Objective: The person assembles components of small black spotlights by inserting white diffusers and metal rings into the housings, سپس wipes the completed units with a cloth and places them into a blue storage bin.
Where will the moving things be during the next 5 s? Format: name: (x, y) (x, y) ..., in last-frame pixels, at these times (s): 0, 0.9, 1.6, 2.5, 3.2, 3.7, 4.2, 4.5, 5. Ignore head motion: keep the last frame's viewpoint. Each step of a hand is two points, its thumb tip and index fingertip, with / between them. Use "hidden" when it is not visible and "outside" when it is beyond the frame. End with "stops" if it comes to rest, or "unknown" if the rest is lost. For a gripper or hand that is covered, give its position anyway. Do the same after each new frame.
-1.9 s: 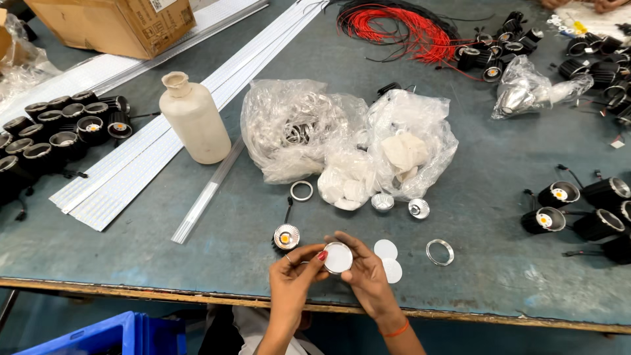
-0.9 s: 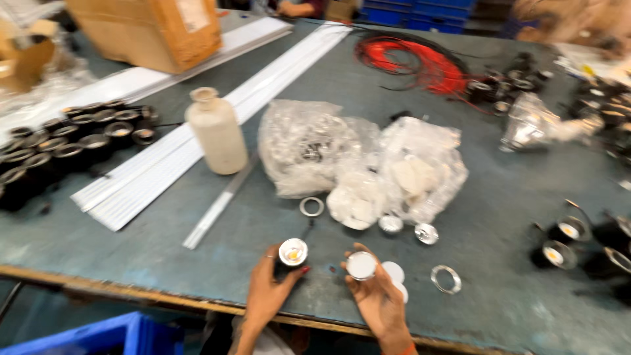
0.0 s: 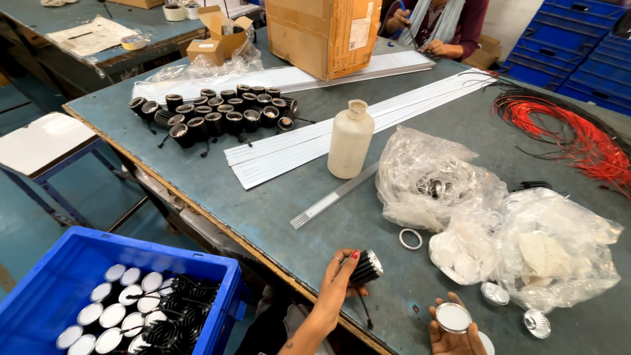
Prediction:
white diffuser in metal ring: (453, 318) (440, 316) (441, 313) (442, 313) hidden hidden (439, 310) (443, 313) (435, 313)
black finned spotlight housing: (363, 268) (379, 296) (377, 297) (380, 299) (397, 287) (417, 291) (432, 297) (427, 302) (416, 307)
left hand: (356, 254)/(362, 259) (389, 299)/(383, 286) (386, 298)/(383, 286) (388, 297)/(385, 287) (401, 289)/(401, 279) (422, 297)/(427, 282) (436, 310)/(433, 273) (437, 315)/(431, 280) (417, 325)/(424, 292)
right hand: (472, 320)/(452, 297) (463, 310)/(437, 287) (464, 309)/(438, 286) (467, 302)/(438, 281) unknown

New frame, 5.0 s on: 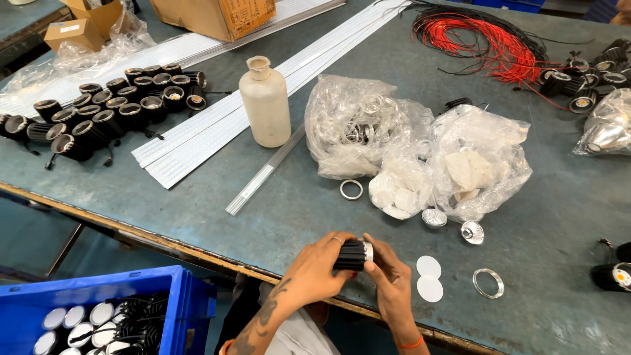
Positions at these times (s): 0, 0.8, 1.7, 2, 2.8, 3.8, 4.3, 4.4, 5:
white diffuser in metal ring: (369, 255) (357, 253) (350, 251) (347, 253) (348, 266) (352, 309) (346, 262) (345, 265) (344, 269)
black finned spotlight housing: (352, 255) (347, 257) (340, 255) (337, 257) (336, 267) (340, 305) (336, 265) (334, 268) (334, 273)
left hand: (353, 273)/(354, 240) (359, 268)/(347, 247) (351, 275)/(345, 252) (352, 276)/(342, 254) (350, 284)/(342, 256) (355, 327)/(347, 299) (349, 281)/(344, 256) (349, 284)/(347, 257) (345, 290)/(343, 263)
right hand: (366, 264)/(366, 237) (347, 261)/(354, 232) (360, 252)/(354, 232) (345, 266)/(345, 235) (343, 290)/(336, 248) (340, 305)/(344, 284) (331, 281)/(340, 247) (330, 284)/(338, 248) (334, 295)/(331, 255)

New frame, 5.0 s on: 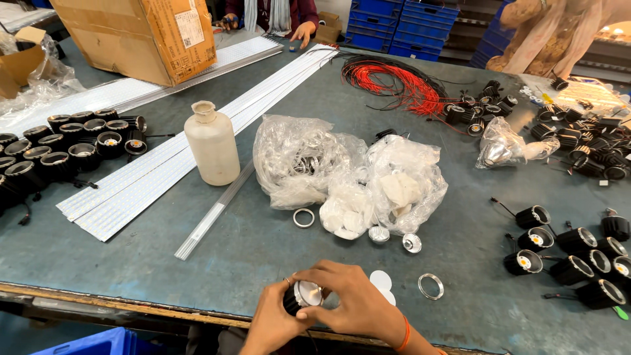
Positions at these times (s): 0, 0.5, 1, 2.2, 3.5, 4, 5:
white diffuser in metal ring: (309, 293) (314, 315) (306, 280) (314, 310) hidden hidden (320, 293)
black finned spotlight housing: (300, 298) (305, 315) (298, 286) (303, 311) (308, 299) (306, 294) (309, 298)
left hand: (312, 314)/(308, 288) (325, 328)/(315, 299) (316, 297)/(303, 277) (326, 336)/(320, 308) (317, 306)/(308, 290) (314, 301)/(309, 283) (317, 321)/(314, 295)
right hand: (302, 318)/(295, 279) (305, 319)/(310, 297) (300, 305)/(300, 255) (300, 330)/(304, 287) (307, 286)/(310, 278) (301, 281)/(314, 277) (301, 302)/(312, 280)

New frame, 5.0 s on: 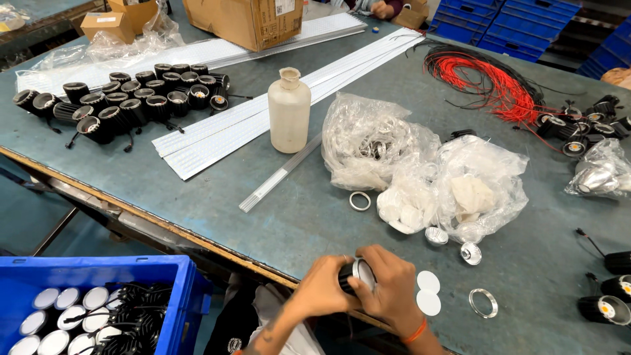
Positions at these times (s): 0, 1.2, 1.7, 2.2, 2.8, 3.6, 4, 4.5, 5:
white diffuser in metal ring: (365, 275) hidden hidden (336, 252) (357, 283) hidden hidden (350, 286) hidden
black finned spotlight housing: (353, 277) (350, 279) (348, 288) (333, 267) (346, 286) (345, 279) (350, 278) (339, 284) (346, 278)
left hand: (356, 300)/(356, 276) (359, 292)/(354, 274) (359, 308)/(351, 287) (344, 282)/(349, 270) (358, 311)/(359, 295) (357, 294)/(354, 276) (356, 280)/(351, 266) (344, 309)/(345, 289) (359, 289)/(355, 271)
right hand: (348, 277)/(360, 261) (350, 271)/(358, 263) (352, 280)/(360, 276) (390, 254)/(365, 241) (339, 289)/(349, 266) (351, 269)/(354, 262) (357, 259)/(357, 257) (339, 286)/(347, 268) (353, 268)/(353, 264)

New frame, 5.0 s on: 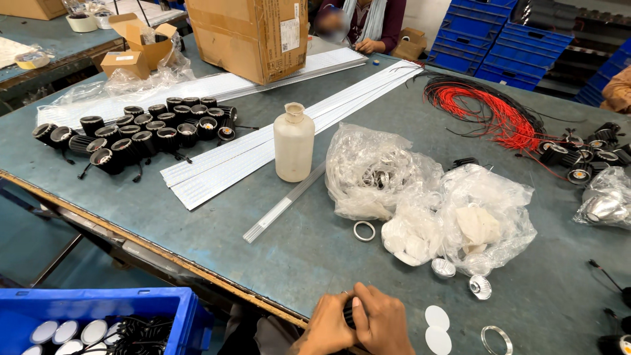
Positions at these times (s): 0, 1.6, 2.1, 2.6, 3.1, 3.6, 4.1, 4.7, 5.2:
black finned spotlight housing: (350, 312) outside outside outside outside hidden hidden hidden hidden
black finned spotlight housing: (603, 346) (603, 346) (603, 346) (603, 346) (603, 346) (603, 346) (603, 346) outside (585, 297)
left hand: (363, 323)/(359, 304) outside outside outside outside outside/(172, 342) (318, 278)/(323, 269) (329, 268)/(331, 262) (337, 269)/(337, 260)

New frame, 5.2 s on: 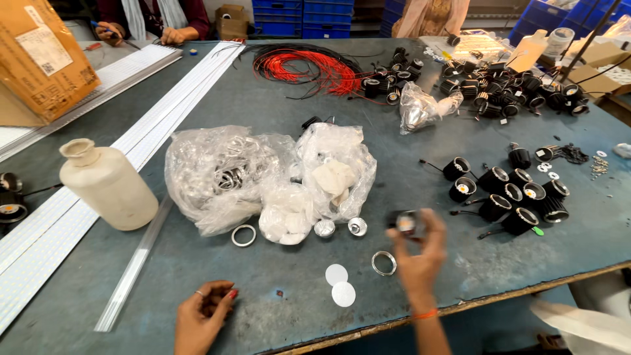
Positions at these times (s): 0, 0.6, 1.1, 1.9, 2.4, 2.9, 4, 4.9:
black finned spotlight housing: (406, 225) (265, 282) (259, 278) (243, 274) (225, 276) stops
white wiping cloth: (333, 177) (333, 177) (339, 170) (302, 207) (292, 188) (313, 215) (304, 218) (192, 132)
left hand: (232, 295)/(230, 284) (271, 297)/(260, 264) (267, 292)/(254, 262) (253, 286)/(237, 259) (236, 287)/(218, 262) stops
right hand: (388, 232)/(421, 211) (290, 264)/(294, 242) (345, 183)/(343, 173) (294, 182)/(304, 181) (301, 181)/(309, 164) (324, 205)/(336, 197) (310, 201)/(317, 205) (178, 145)/(168, 126)

